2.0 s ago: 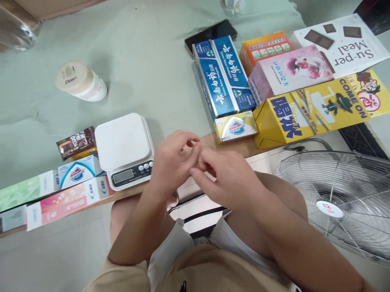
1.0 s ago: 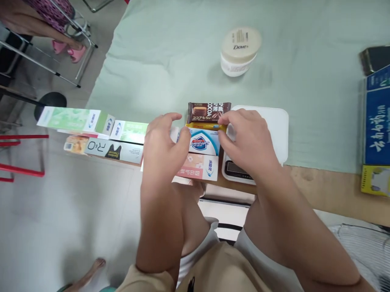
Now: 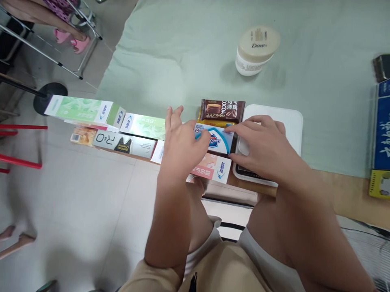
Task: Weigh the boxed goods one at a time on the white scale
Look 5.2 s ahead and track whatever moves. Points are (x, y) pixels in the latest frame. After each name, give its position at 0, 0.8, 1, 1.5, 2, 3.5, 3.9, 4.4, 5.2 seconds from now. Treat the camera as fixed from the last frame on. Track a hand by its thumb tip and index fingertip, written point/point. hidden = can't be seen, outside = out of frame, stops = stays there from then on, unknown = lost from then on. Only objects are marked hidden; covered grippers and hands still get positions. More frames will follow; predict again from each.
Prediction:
white and blue Safeguard soap box: (212, 140) (229, 129) (266, 138) (282, 140) (284, 134) outside stops
pink toothpaste box: (201, 165) (201, 165) (201, 165) (201, 165) (201, 165) (201, 165) (201, 165) (192, 165) (327, 124)
left hand: (201, 132)/(200, 134) (216, 119)/(218, 106) (257, 132)/(256, 117) (272, 151)/(278, 116) (277, 150)/(284, 110) outside (237, 150)/(235, 165) (199, 154)/(201, 171) (293, 149)/(288, 127)
right hand: (233, 151)/(224, 133) (255, 150)/(244, 127) (285, 156)/(277, 134) (310, 167)/(303, 138) (342, 189)/(331, 164) outside (245, 190)/(245, 182) (212, 175)/(207, 166) (312, 159)/(329, 147)

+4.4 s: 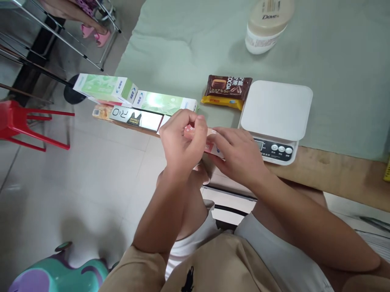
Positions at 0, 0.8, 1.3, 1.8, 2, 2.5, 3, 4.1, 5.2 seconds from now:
pink toothpaste box: (193, 135) (321, 90) (291, 94) (286, 95) (286, 94) (285, 94) outside outside outside
left hand: (197, 117)/(198, 133) (290, 113)/(288, 91) (292, 122)/(278, 97) (281, 141)/(291, 110) (288, 140)/(291, 109) (284, 139)/(290, 109) (374, 145)/outside (375, 138)/outside (360, 147)/(372, 122)
right hand: (212, 149)/(208, 140) (314, 132)/(334, 116) (305, 131)/(307, 110) (298, 131)/(293, 103) (299, 141)/(291, 105) (295, 142)/(290, 105) (354, 156)/outside outside outside

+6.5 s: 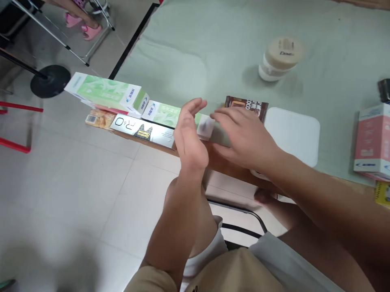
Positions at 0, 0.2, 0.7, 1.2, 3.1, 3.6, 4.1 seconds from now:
green toothpaste box: (171, 116) (170, 116) (294, 96) (318, 127) hidden outside outside
left hand: (181, 111)/(202, 101) (176, 112)/(196, 100) (258, 143)/(266, 119) (318, 145)/(307, 133) unknown
right hand: (216, 141)/(209, 122) (201, 134)/(193, 124) (286, 149)/(323, 112) (340, 157)/(341, 138) unknown

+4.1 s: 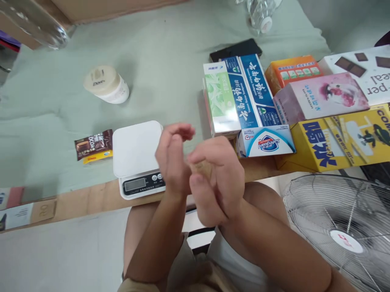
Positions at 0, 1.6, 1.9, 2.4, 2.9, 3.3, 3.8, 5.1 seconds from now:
silver R&O toothpaste box: (24, 215) (1, 235) (103, 163) (115, 156) (131, 147) (148, 123) (198, 121) (199, 117)
right hand: (191, 172)/(171, 167) (12, 259)/outside (121, 190)/(99, 178) (150, 166)/(154, 148) (149, 179)/(139, 158) (157, 166)/(154, 146) (192, 163)/(191, 138) (176, 183)/(163, 175)

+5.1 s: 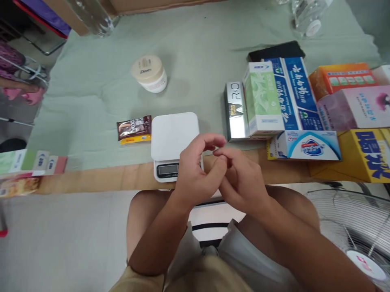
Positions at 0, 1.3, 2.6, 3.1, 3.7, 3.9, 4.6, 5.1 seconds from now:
brown cocoa snack packet: (134, 127) (168, 146) (195, 129) (195, 129) (195, 129) (195, 129) (195, 129) hidden
yellow soap packet: (135, 140) (135, 140) (135, 140) (140, 135) (151, 136) (178, 141) (198, 128) (214, 123)
left hand: (218, 154)/(224, 142) (127, 157)/(128, 151) (152, 145)/(148, 132) (152, 147)/(140, 131) (156, 145)/(139, 138) (184, 153)/(175, 139) (154, 144)/(156, 135) (159, 144)/(162, 140)
right hand: (218, 169)/(211, 159) (177, 154)/(173, 136) (196, 163)/(190, 144) (190, 166)/(182, 157) (194, 160)/(188, 152) (195, 158)/(189, 149) (198, 140)/(191, 129) (207, 142)/(208, 129)

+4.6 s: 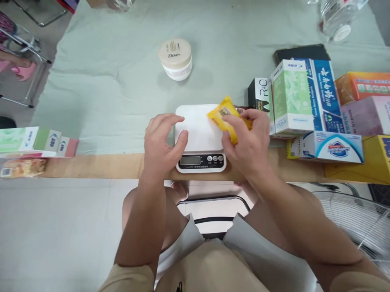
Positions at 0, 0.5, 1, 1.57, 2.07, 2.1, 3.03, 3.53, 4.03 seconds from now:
yellow soap packet: (229, 118) (240, 117) (241, 119) stops
green toothpaste box: (23, 139) (23, 139) (23, 139) (23, 139) (19, 143) (20, 144) (197, 125) (205, 117) (290, 90)
left hand: (184, 131)/(186, 122) (188, 131)/(190, 128) (186, 130)/(188, 131) (21, 161)/(8, 153) (64, 150)/(53, 137) (58, 153)/(46, 141) (201, 146)/(184, 122) (209, 145)/(203, 113) (270, 104)/(281, 93)
right hand: (228, 131)/(221, 119) (231, 135)/(233, 122) (239, 140)/(234, 121) (140, 155)/(120, 144) (33, 157)/(22, 150) (36, 155)/(24, 149) (214, 161)/(213, 141) (218, 160)/(205, 151) (274, 149)/(279, 124)

